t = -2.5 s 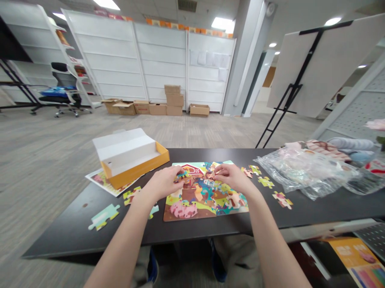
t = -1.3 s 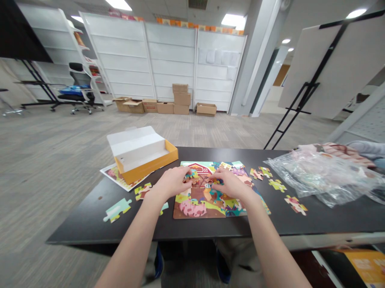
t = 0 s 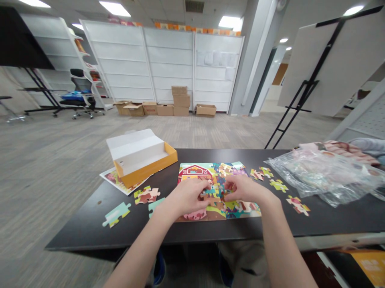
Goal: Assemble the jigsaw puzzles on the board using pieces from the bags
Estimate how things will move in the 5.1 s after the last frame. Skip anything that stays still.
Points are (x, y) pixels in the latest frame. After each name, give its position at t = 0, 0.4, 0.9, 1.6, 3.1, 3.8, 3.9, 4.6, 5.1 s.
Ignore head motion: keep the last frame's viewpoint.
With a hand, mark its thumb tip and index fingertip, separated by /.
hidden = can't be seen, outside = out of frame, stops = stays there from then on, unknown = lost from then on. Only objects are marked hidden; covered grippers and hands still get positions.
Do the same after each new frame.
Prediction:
pink, red and yellow jigsaw piece: (298, 205) (298, 205) (298, 205) hidden (291, 202) (251, 178) (246, 179) (222, 181) (226, 179)
green and orange jigsaw piece: hidden (230, 196) (231, 196) hidden hidden hidden hidden (242, 206) (242, 206)
left hand: (209, 201)/(209, 192) (214, 202)/(210, 198) (211, 199)/(210, 200) (218, 197)/(218, 195) (240, 208)/(233, 198) (243, 199)/(238, 189) (243, 194)/(240, 181) (223, 174)/(220, 169) (209, 183)/(211, 185)
right hand: (226, 198)/(227, 191) (233, 201)/(228, 193) (233, 199)/(231, 192) (251, 183)/(252, 183) (290, 205)/(285, 195) (257, 180)/(258, 180) (248, 176)/(249, 177) (223, 181)/(224, 187) (228, 182)/(228, 179)

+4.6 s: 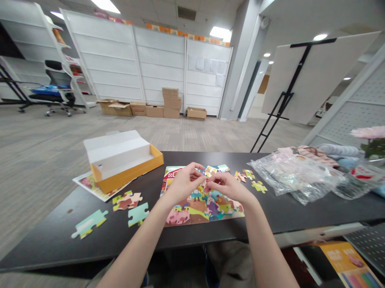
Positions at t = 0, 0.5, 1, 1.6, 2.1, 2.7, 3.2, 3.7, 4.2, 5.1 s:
green and orange jigsaw piece: (225, 208) (225, 208) (225, 208) (225, 208) (225, 208) (225, 208) (225, 208) (225, 208) (225, 208) (222, 201)
left hand: (207, 177)/(204, 172) (194, 187)/(196, 189) (204, 192)/(206, 188) (204, 192)/(209, 191) (205, 194)/(211, 190) (200, 192)/(209, 192) (201, 191)/(207, 191) (200, 189)/(201, 190) (210, 189)/(208, 189) (208, 188)/(205, 189)
right hand: (206, 184)/(208, 190) (213, 185)/(213, 182) (209, 184)/(212, 183) (217, 180)/(215, 180) (218, 180)/(215, 181) (219, 181)/(216, 180) (218, 182)/(218, 180) (218, 181)/(217, 177) (216, 180)/(212, 179) (226, 212)/(220, 195)

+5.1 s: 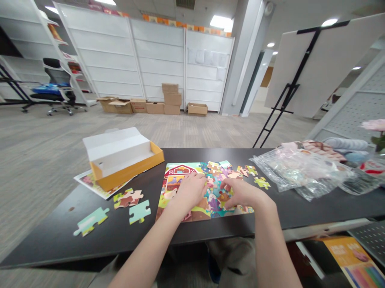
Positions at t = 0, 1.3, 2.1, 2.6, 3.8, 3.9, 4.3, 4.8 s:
green and orange jigsaw piece: (224, 198) hidden hidden hidden (236, 193) (237, 193) (257, 198) hidden
left hand: (209, 185)/(206, 186) (179, 179)/(181, 178) (177, 196)/(174, 196) (177, 198)/(174, 198) (190, 195)/(182, 193) stops
right hand: (227, 208)/(222, 192) (211, 184)/(214, 180) (182, 192)/(184, 189) (198, 186)/(198, 185) (237, 203)/(237, 196) (238, 202)/(239, 196) (252, 202)/(255, 197) (239, 181)/(241, 182)

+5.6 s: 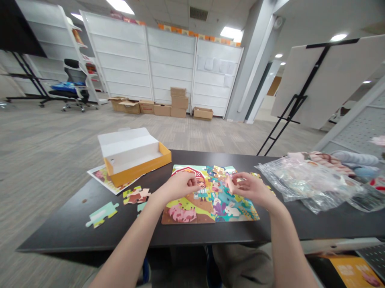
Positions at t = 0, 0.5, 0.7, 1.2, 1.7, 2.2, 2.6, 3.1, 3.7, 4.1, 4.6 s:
pale pink and brown jigsaw piece: (230, 185) (213, 191) (213, 189) (215, 190) (222, 200) (232, 199) (234, 198) (235, 193) (265, 203) stops
left hand: (201, 188)/(194, 190) (212, 190)/(213, 181) (213, 185)/(211, 182) (215, 186)/(212, 185) (208, 189)/(211, 187) (207, 191)/(207, 194) stops
right hand: (232, 189)/(232, 182) (220, 191)/(219, 180) (218, 198)/(217, 184) (219, 197)/(216, 185) (227, 207)/(221, 195) (238, 206)/(231, 198) (239, 206)/(231, 197) (241, 200)/(234, 190) (257, 180)/(257, 179) (248, 178)/(249, 177) (251, 180)/(250, 178)

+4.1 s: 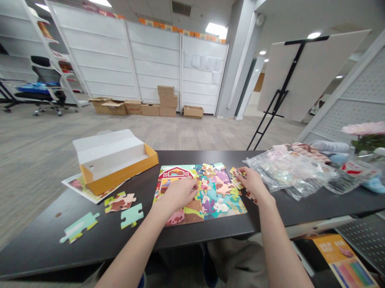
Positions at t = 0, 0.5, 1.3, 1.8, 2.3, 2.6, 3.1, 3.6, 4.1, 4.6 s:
cow-spotted jigsaw piece: (237, 173) (235, 178) (214, 182) (214, 184) (210, 178) (209, 181) (205, 183) (210, 182) (212, 184) (214, 188)
left hand: (195, 189)/(195, 192) (195, 189)/(195, 193) (210, 183)/(209, 177) (212, 179)/(209, 176) (211, 184)/(209, 172) (210, 181)/(206, 180) (209, 176)/(203, 175) (209, 180)/(207, 181) (211, 192)/(215, 180) (211, 195)/(213, 182)
right hand: (237, 173)/(237, 172) (237, 175)/(238, 173) (215, 190)/(215, 187) (215, 192)/(212, 184) (215, 177)/(214, 173) (214, 177)/(214, 172) (212, 181)/(213, 177) (214, 180)/(216, 181) (216, 180)/(218, 180) (235, 195)/(233, 188)

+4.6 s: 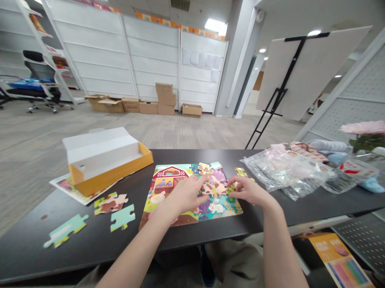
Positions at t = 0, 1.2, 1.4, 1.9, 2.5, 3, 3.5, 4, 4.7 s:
pale pink and brown jigsaw piece: hidden (253, 191) (254, 192) (258, 196) (260, 200) stops
cow-spotted jigsaw piece: (209, 189) (220, 204) (221, 202) (221, 199) (224, 203) (211, 187) (212, 187) (193, 180) (181, 179)
yellow-green jigsaw piece: hidden (240, 173) (240, 173) (240, 173) (239, 172) (237, 173) (236, 173) (239, 193) (234, 207)
left hand: (206, 195)/(208, 182) (222, 213)/(224, 197) (221, 207)/(223, 198) (222, 206)/(223, 195) (226, 211)/(227, 197) (211, 196)/(212, 183) (211, 196)/(212, 183) (197, 186)/(195, 175) (184, 180)/(183, 175)
right hand: (232, 195)/(229, 188) (252, 198)/(252, 192) (255, 200)/(254, 195) (261, 204)/(259, 198) (242, 178)/(244, 177) (245, 179)/(245, 177) (233, 176)/(239, 174) (239, 190)/(238, 185) (232, 207)/(232, 200)

